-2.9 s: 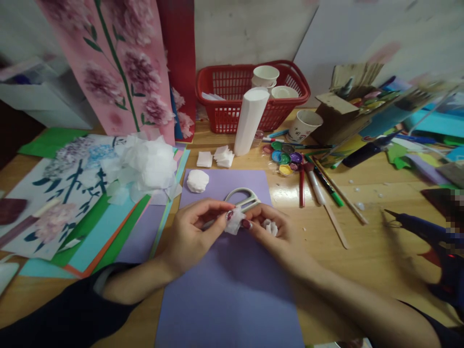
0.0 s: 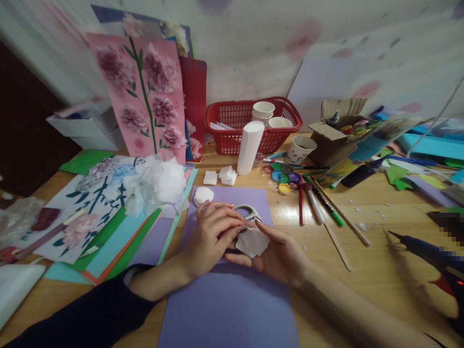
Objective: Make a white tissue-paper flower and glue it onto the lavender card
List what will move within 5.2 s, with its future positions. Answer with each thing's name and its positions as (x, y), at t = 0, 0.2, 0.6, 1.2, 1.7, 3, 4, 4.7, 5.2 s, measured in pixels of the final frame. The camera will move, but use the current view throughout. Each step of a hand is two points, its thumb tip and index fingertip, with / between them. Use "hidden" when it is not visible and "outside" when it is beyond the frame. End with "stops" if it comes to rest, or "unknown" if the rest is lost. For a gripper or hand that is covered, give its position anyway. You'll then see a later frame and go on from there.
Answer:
small stack of white tissue petals: (252, 242) (256, 237) (267, 236) (266, 234) hidden hidden (270, 238) (268, 239) (266, 240)
white tissue petal: hidden (238, 219) (244, 232) (244, 230) (239, 231) (242, 224) stops
left hand: (238, 224)/(246, 227) (230, 218)/(231, 218) (240, 234)/(230, 239) (248, 241)/(238, 229) (247, 244)/(230, 241) (228, 218)/(223, 216) (235, 228)/(245, 227) (237, 230)/(247, 226) (235, 230)/(243, 231)
right hand: (255, 218)/(239, 225) (252, 221)/(242, 221) (247, 233)/(253, 239) (249, 225)/(251, 233) (255, 229)/(256, 242) (257, 225)/(258, 233) (249, 230)/(242, 231) (247, 231)/(244, 233) (245, 234)/(241, 235)

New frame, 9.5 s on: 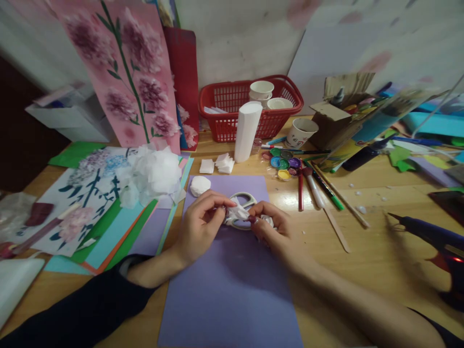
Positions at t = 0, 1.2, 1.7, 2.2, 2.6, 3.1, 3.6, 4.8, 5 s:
small stack of white tissue petals: (267, 221) (266, 225) (268, 220) (272, 226) (265, 224) (256, 221) (253, 222) (267, 221) (270, 226)
white tissue petal: (239, 213) (238, 213) (234, 207) (211, 184) (123, 161) hidden hidden hidden hidden
left hand: (224, 206)/(233, 208) (231, 208)/(235, 210) (228, 195)/(230, 197) (205, 181)/(205, 176) (127, 156)/(125, 140) unknown
right hand: (251, 219)/(249, 224) (244, 219)/(242, 223) (249, 216)/(248, 222) (251, 217)/(244, 223) (262, 207)/(253, 216) (262, 207)/(241, 196) (264, 193)/(238, 197) (259, 205)/(247, 209) (256, 207)/(253, 213)

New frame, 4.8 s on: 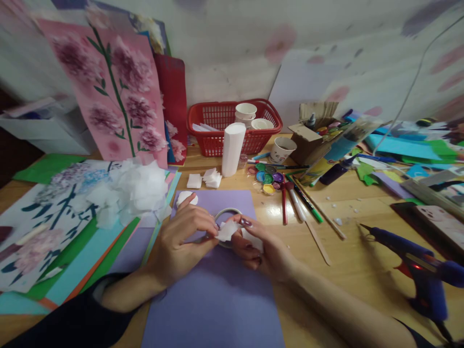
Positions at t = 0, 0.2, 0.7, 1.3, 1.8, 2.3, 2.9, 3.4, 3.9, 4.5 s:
small stack of white tissue petals: (252, 239) (254, 244) (259, 249) (254, 239) hidden hidden (265, 241) (259, 243) (253, 245) (253, 245)
white tissue petal: (228, 230) (229, 236) (231, 242) (230, 232) (228, 229) (230, 227) (244, 212) (233, 229) stops
left hand: (217, 232)/(215, 239) (217, 233)/(217, 242) (218, 237)/(220, 247) (223, 231)/(227, 239) (220, 225)/(223, 232) (220, 220)/(215, 202) (217, 219)/(213, 206) (220, 233)/(236, 227) stops
right hand: (243, 223)/(232, 227) (240, 226)/(238, 231) (242, 236)/(245, 254) (232, 234)/(231, 246) (232, 236)/(224, 248) (233, 236)/(223, 246) (251, 218)/(241, 226) (235, 233)/(223, 244) (229, 241)/(222, 249) (230, 238)/(222, 250)

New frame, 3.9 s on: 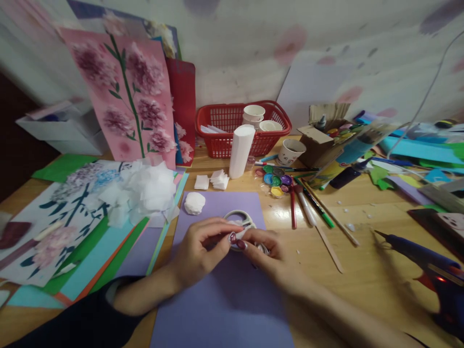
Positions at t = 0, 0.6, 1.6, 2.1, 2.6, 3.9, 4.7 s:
white tissue petal: (240, 235) (240, 235) (241, 236) (240, 236) (239, 235) (239, 237) (232, 220)
left hand: (230, 237)/(243, 233) (231, 237)/(244, 233) (232, 239)/(246, 235) (232, 238)/(245, 233) (235, 242)/(244, 234) (228, 238)/(242, 236) (230, 220)/(227, 217)
right hand: (238, 244)/(231, 252) (239, 241)/(231, 253) (242, 241)/(242, 260) (241, 242)/(240, 259) (240, 243)/(238, 259) (239, 246)/(228, 251) (240, 249)/(231, 257)

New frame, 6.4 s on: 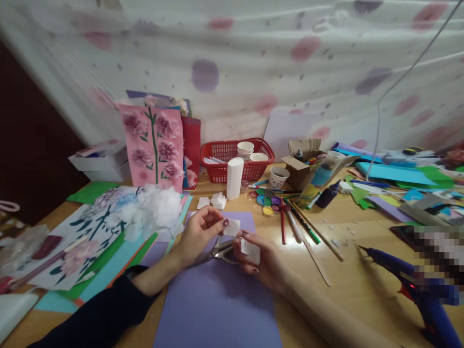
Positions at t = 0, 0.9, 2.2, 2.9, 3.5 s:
white tissue petal: (232, 227) (230, 237) (232, 236) (234, 242) (235, 236)
left hand: (229, 223)/(222, 221) (235, 239)/(224, 242) (229, 239)/(227, 242) (233, 245)/(226, 250) (228, 240)/(234, 237)
right hand: (242, 232)/(235, 236) (234, 241)/(235, 249) (237, 238)/(230, 244) (235, 238)/(231, 248) (237, 239)/(231, 242)

